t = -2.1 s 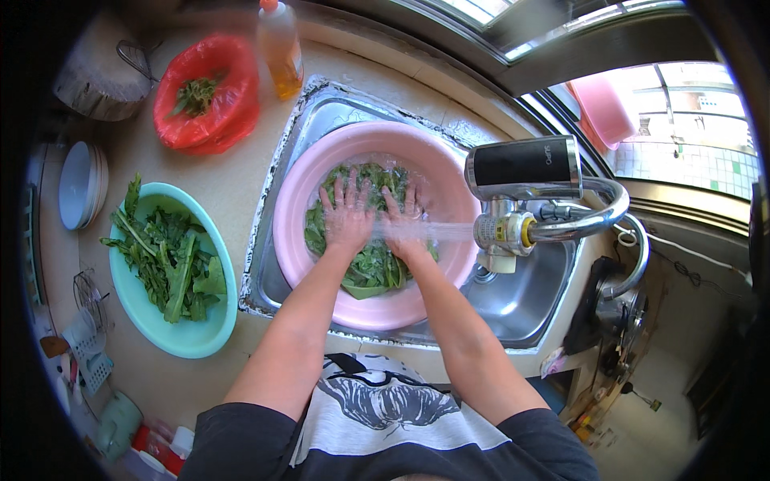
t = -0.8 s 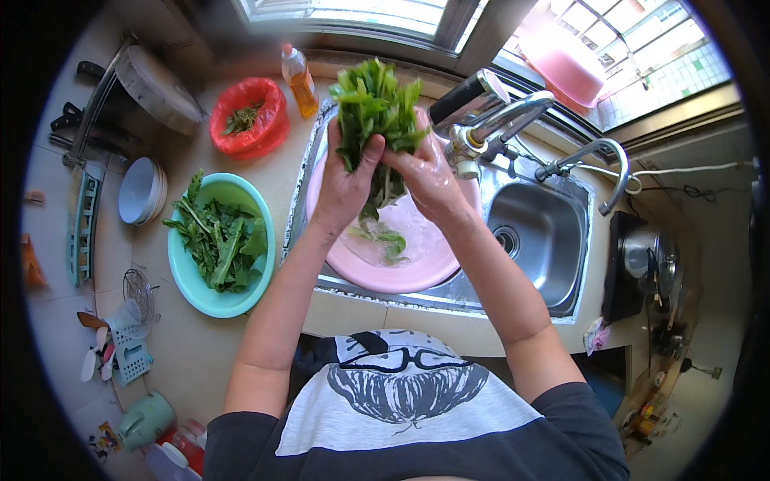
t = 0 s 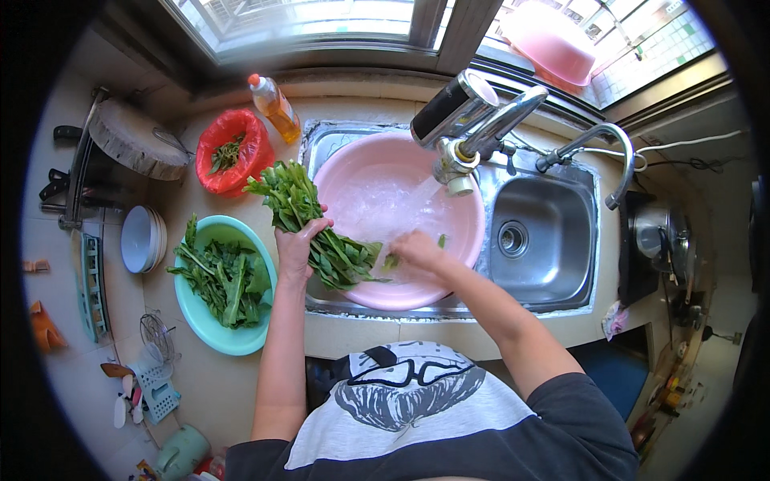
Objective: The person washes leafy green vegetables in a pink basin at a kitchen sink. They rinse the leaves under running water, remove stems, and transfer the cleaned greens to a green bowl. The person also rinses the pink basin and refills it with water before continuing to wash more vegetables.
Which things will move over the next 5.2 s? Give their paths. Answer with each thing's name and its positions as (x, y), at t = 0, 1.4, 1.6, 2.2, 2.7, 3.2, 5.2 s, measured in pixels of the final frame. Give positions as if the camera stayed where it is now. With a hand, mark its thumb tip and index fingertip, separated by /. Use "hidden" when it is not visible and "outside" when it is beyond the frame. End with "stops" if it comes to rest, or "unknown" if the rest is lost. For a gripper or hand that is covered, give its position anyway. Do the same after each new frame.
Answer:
bunch of leafy greens: (310, 228) (434, 232) (434, 226) (421, 227) stops
left hand: (326, 221)/(318, 202) (447, 235)/(423, 224) (443, 235)/(434, 224) (353, 227)/(360, 224) (340, 222)/(341, 221) (323, 216)/(324, 215) (335, 240)/(333, 236)
right hand: (404, 248)/(397, 242) (364, 227)/(360, 210) (359, 213)/(353, 196) (348, 234)/(335, 214) (350, 248)/(337, 216) (355, 250)/(339, 223) (366, 246)/(335, 242)

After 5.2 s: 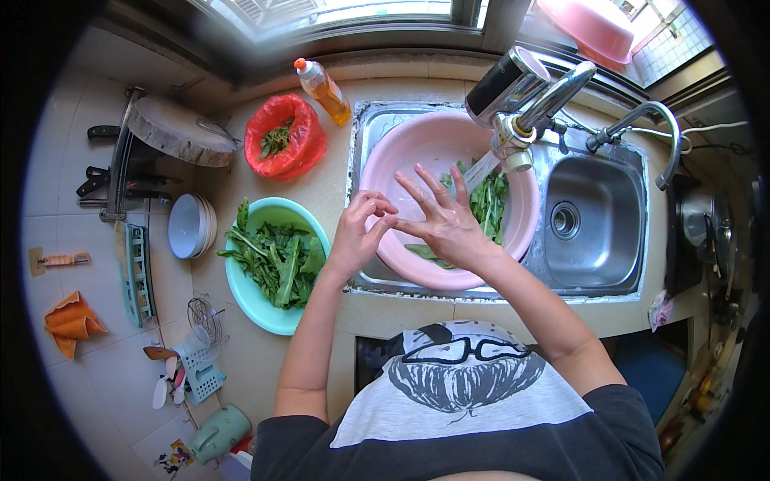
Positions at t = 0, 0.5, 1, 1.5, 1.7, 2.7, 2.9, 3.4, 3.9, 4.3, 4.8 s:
left hand: (393, 218)/(390, 215) (391, 222)/(395, 220) (397, 232)/(393, 229) (370, 213)/(373, 218) (341, 196)/(344, 199) (280, 130)/(283, 122) (273, 143)/(279, 137) (276, 138)/(269, 131) (278, 137)/(268, 123) (275, 141)/(283, 126) (285, 130)/(278, 120)
right hand: (423, 224)/(392, 221) (436, 232)/(391, 237) (433, 231)/(395, 233) (411, 254)/(394, 209) (419, 240)/(405, 206) (464, 230)/(451, 228) (463, 233)/(450, 231) (464, 233)/(451, 231) (513, 198)/(453, 198) (492, 204)/(443, 209) (462, 210)/(421, 210)

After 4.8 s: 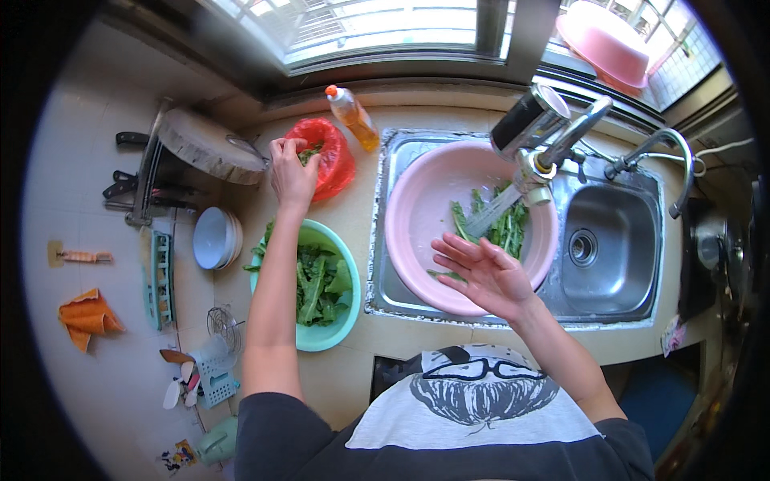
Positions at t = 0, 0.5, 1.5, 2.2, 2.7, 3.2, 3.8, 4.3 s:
bunch of leafy greens: (497, 226) (497, 226) (497, 226) (497, 226) (497, 226) (497, 226) (497, 226) (485, 247)
left hand: (316, 154)/(309, 144) (427, 233)/(421, 227) (372, 200)/(373, 198) (307, 160)/(304, 158) (304, 166)/(305, 160) (310, 169)/(301, 168) (278, 146)/(279, 141) (439, 214)/(431, 211)
right hand: (484, 240)/(446, 239) (457, 256)/(432, 223) (463, 233)/(427, 210) (492, 255)/(469, 249) (487, 256)/(467, 249) (490, 258)/(475, 253) (495, 257)/(482, 254) (502, 229)/(522, 214)

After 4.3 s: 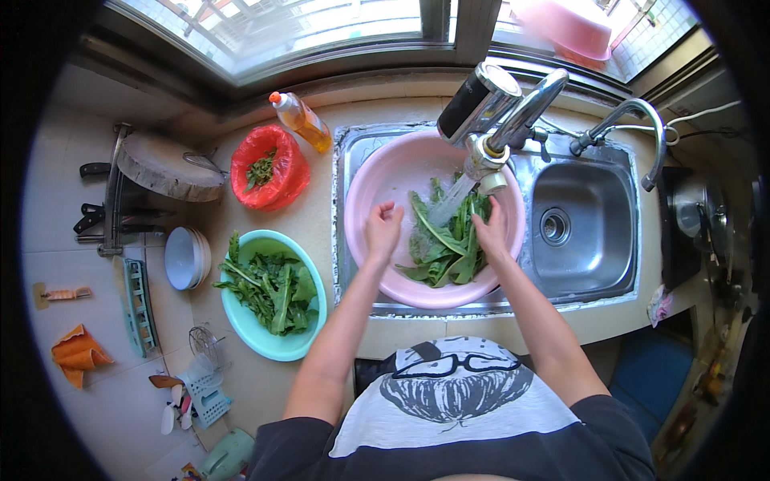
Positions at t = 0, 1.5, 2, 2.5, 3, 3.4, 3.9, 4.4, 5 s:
bunch of leafy greens: (449, 238) (437, 219) (442, 217) (435, 222) (430, 218) (382, 161) (430, 217) (433, 219) (441, 228)
left hand: (400, 208)/(392, 206) (425, 218)/(387, 205) (437, 225)/(399, 204) (427, 224)/(400, 202) (430, 203)/(418, 197) (421, 198)/(396, 176) (425, 217)/(388, 196) (429, 218)/(402, 198) (413, 204)/(451, 202)
right hand: (468, 216)/(487, 199) (522, 196)/(531, 186) (572, 143)/(563, 140) (456, 215)/(455, 183) (432, 206)/(434, 189) (432, 194)/(432, 139) (449, 208)/(460, 176) (448, 223)/(450, 187) (439, 242)/(440, 226)

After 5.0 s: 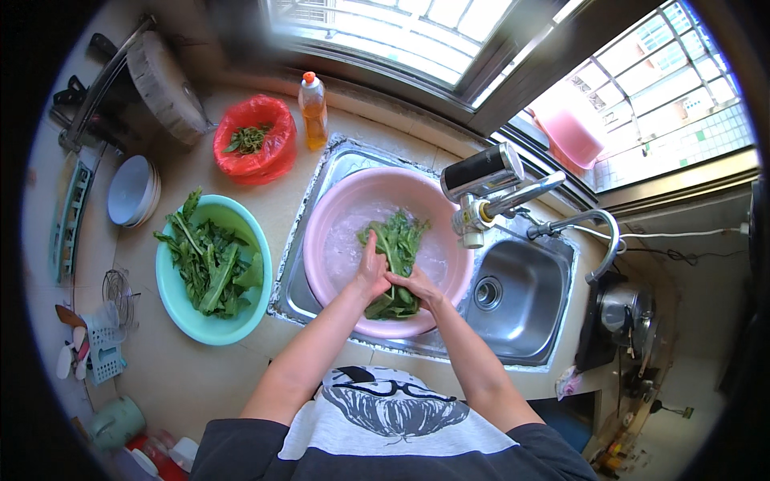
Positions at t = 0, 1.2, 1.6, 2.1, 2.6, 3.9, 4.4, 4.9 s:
bunch of leafy greens: (393, 262) (519, 276) (497, 316) stops
bunch of leafy greens: (212, 261) (211, 252) (210, 252) (215, 260) (225, 239) (394, 259) (373, 259) (384, 270)
left hand: (375, 232)/(406, 242) (209, 260)/(186, 251) (210, 256)/(171, 249) (216, 260)/(206, 258) (251, 246)/(204, 239) (367, 250)/(344, 226) (368, 254)/(359, 234) (377, 262)/(353, 252)
right hand: (386, 275)/(388, 261) (537, 311)/(542, 279) (486, 306)/(492, 285) (475, 274)/(477, 277) (425, 289)/(427, 290) (418, 256)/(423, 239) (387, 256)/(401, 233) (389, 271)/(402, 262)

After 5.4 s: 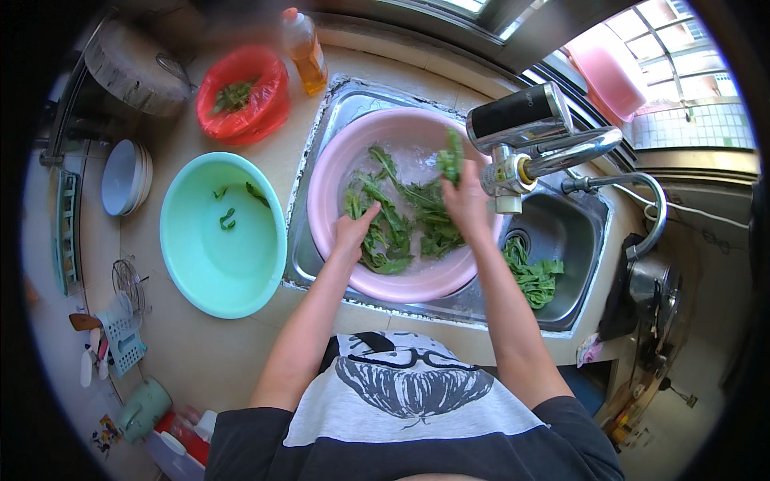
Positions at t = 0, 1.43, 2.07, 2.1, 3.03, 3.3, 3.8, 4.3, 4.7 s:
bunch of leafy greens: (401, 216) (395, 225) (388, 225) (388, 224) (360, 223) (341, 220) (367, 211) (377, 222) (386, 221)
left hand: (376, 207)/(369, 207) (375, 200)/(369, 194) (382, 210)/(397, 204) (381, 211)/(398, 205) (377, 213)/(378, 201) (335, 206)/(349, 189) (378, 184)/(363, 167) (369, 190)/(361, 181) (371, 193)/(345, 174)
right hand: (444, 178)/(455, 170) (431, 196)/(453, 194) (408, 207)/(395, 198) (409, 206)/(392, 200) (367, 232)/(374, 204) (417, 197)/(422, 182) (404, 229)/(405, 215) (438, 206)/(446, 195) (420, 203)/(437, 182)

